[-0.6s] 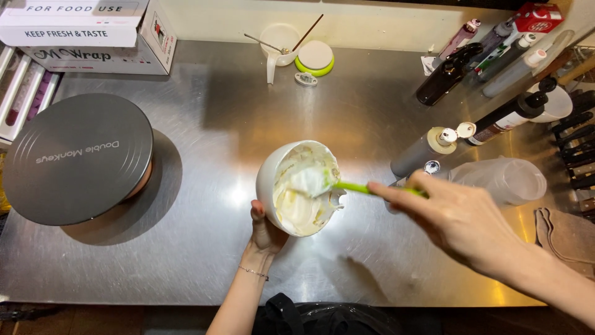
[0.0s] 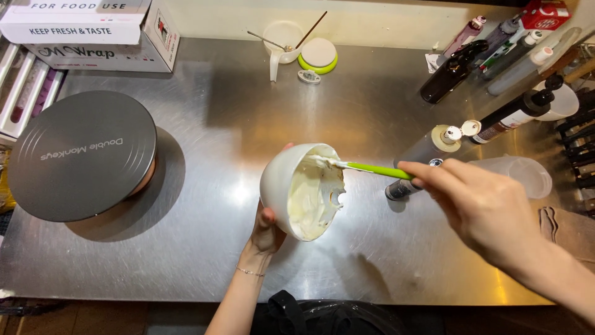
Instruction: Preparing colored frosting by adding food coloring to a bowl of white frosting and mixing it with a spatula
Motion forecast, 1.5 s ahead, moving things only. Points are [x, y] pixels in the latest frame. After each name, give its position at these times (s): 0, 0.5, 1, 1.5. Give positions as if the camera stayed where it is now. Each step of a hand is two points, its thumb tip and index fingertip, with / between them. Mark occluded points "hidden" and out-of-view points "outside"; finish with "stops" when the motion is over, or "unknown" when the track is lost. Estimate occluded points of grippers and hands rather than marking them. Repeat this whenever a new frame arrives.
white bowl of frosting: [301, 192] [304, 194] [299, 176] [285, 180]
green-handled spatula: [363, 167] [346, 242] [346, 219] [394, 221]
left hand: [268, 217]/[291, 147] [248, 209]/[298, 175] [248, 194]/[282, 163] [238, 201]/[272, 168]
right hand: [423, 186]/[405, 165] [390, 248]/[367, 261] [388, 251]/[371, 223] [470, 236]/[437, 220]

